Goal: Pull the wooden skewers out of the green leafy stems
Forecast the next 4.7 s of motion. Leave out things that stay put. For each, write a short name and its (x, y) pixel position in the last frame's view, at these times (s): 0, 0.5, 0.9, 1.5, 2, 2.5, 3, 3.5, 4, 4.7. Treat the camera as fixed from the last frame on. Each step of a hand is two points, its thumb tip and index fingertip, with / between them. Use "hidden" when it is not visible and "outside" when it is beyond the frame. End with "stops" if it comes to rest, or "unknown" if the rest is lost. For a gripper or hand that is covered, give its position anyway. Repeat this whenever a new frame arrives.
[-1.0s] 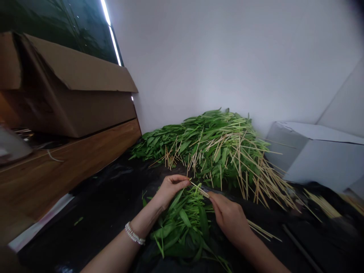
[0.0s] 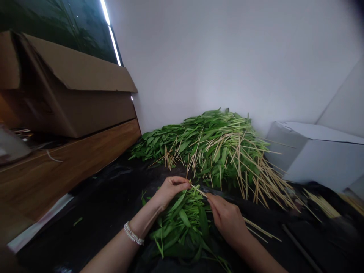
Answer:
wooden skewer with leafy greens: (201, 192) (200, 194) (200, 194) (216, 186) (214, 184) (212, 188) (207, 188) (203, 191) stops
left hand: (191, 185)/(191, 184) (194, 190)/(193, 191) (194, 190)/(193, 192) (190, 183)/(193, 184) (193, 188)/(196, 189) (185, 177)/(185, 173) (184, 175)/(184, 171) (187, 180)/(188, 176) (189, 181)/(190, 177) (191, 183)/(191, 183)
right hand: (213, 203)/(203, 195) (210, 204)/(201, 200) (210, 204)/(201, 203) (223, 192)/(216, 191) (223, 192)/(217, 190) (220, 195)/(213, 193) (217, 198)/(209, 193) (215, 200)/(205, 193) stops

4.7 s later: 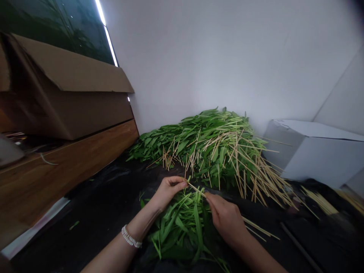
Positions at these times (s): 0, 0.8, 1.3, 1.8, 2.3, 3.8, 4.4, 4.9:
wooden skewer with leafy greens: (200, 193) (202, 193) (220, 182) (202, 190) (201, 191) (200, 192) (199, 194) (214, 182)
left hand: (188, 183)/(188, 184) (195, 200)/(194, 195) (186, 180)/(191, 178) (186, 182)/(187, 177) (187, 183)/(187, 180) (189, 186)/(188, 179) (189, 185)/(188, 184) (188, 181)/(192, 186)
right hand: (212, 202)/(202, 194) (212, 200)/(203, 194) (226, 189)/(220, 187) (212, 199)/(205, 194) (212, 200)/(204, 195) (210, 202)/(202, 197) (210, 204)/(200, 197) (222, 192)/(215, 190)

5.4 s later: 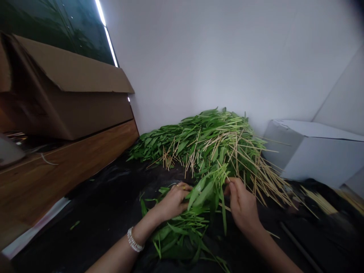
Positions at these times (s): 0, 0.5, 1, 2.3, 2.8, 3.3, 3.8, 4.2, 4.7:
wooden skewer with leafy greens: (224, 176) (214, 182) (202, 192) (200, 192) (199, 193) (229, 173) (229, 173) (227, 174) (206, 189)
green leafy stem: hidden (182, 189) (182, 192) (184, 194) (186, 196) hidden hidden hidden hidden
left hand: (195, 204)/(198, 204) (185, 179)/(186, 174) (188, 181)/(189, 179) (189, 183)/(191, 185) (193, 187)/(193, 190) (190, 185)/(194, 184) (192, 202)/(196, 201) (184, 178)/(183, 178) (184, 177)/(186, 174)
right hand: (231, 185)/(225, 184) (222, 191)/(216, 192) (211, 199)/(204, 199) (211, 201)/(203, 199) (209, 202)/(202, 200) (234, 183)/(229, 185) (234, 182)/(228, 183) (232, 184)/(226, 184) (214, 197)/(208, 200)

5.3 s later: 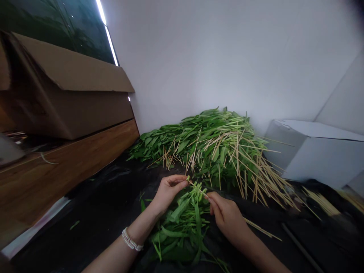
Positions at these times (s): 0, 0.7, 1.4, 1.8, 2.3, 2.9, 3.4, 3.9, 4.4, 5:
wooden skewer with leafy greens: (202, 192) (202, 193) (200, 194) (200, 194) (231, 173) (245, 170) (241, 170) (219, 180) (202, 193) (202, 193)
green leafy stem: hidden hidden hidden hidden hidden hidden hidden (178, 181) (183, 184) (186, 184)
left hand: (189, 183)/(188, 179) (189, 182)/(191, 176) (190, 184)/(191, 185) (192, 186)/(194, 189) (191, 183)/(195, 180) (193, 194)/(198, 189) (191, 188)/(191, 188) (183, 177)/(185, 174) (189, 181)/(189, 177) (190, 185)/(190, 180)
right hand: (211, 200)/(205, 203) (210, 200)/(205, 205) (209, 203)/(206, 210) (209, 202)/(204, 207) (234, 185)/(229, 186) (247, 179)/(241, 182) (243, 181)/(237, 183) (225, 188)/(220, 193) (209, 199)/(205, 206) (208, 200)/(205, 208)

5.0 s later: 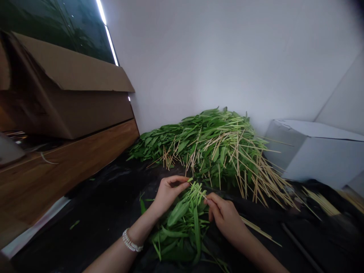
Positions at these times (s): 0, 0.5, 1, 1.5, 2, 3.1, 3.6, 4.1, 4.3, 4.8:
wooden skewer with leafy greens: (201, 193) (201, 194) (201, 195) (200, 195) (192, 181) (240, 140) (250, 95) (234, 128) stops
left hand: (190, 185)/(189, 180) (190, 182)/(190, 181) (190, 186)/(191, 186) (192, 187)/(192, 188) (182, 177)/(183, 176) (195, 194)/(194, 190) (194, 192)/(193, 190) stops
right hand: (208, 200)/(205, 208) (208, 201)/(205, 208) (207, 202)/(203, 209) (207, 202)/(204, 209) (212, 197)/(207, 201) (259, 176)/(254, 165) (273, 136)/(266, 130) (257, 134)/(248, 130) (264, 139)/(257, 128) (213, 195)/(213, 200)

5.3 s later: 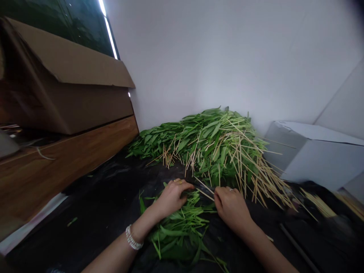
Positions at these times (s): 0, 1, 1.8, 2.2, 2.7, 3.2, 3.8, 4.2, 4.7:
wooden skewer: (210, 191) (208, 186) (207, 186) (205, 187) (205, 188) (204, 189) (203, 192) (201, 193) (214, 182)
green leafy stem: hidden hidden (181, 183) (183, 185) (183, 185) (184, 186) (185, 187) (189, 189) (203, 182)
left hand: (185, 196)/(196, 190) (190, 196)/(198, 189) (184, 176)/(184, 172) (186, 176)/(188, 175) (187, 177)/(189, 178) (186, 177)/(187, 175) (188, 180)/(188, 180) (192, 184)/(192, 186) (187, 180)/(187, 173)
right hand: (217, 194)/(217, 199) (217, 193)/(213, 195) (217, 195)/(210, 189) (218, 196)/(208, 187) (217, 198)/(207, 188) (215, 198)/(205, 189) (213, 200)/(203, 192) (211, 200)/(201, 192) (221, 193)/(214, 184)

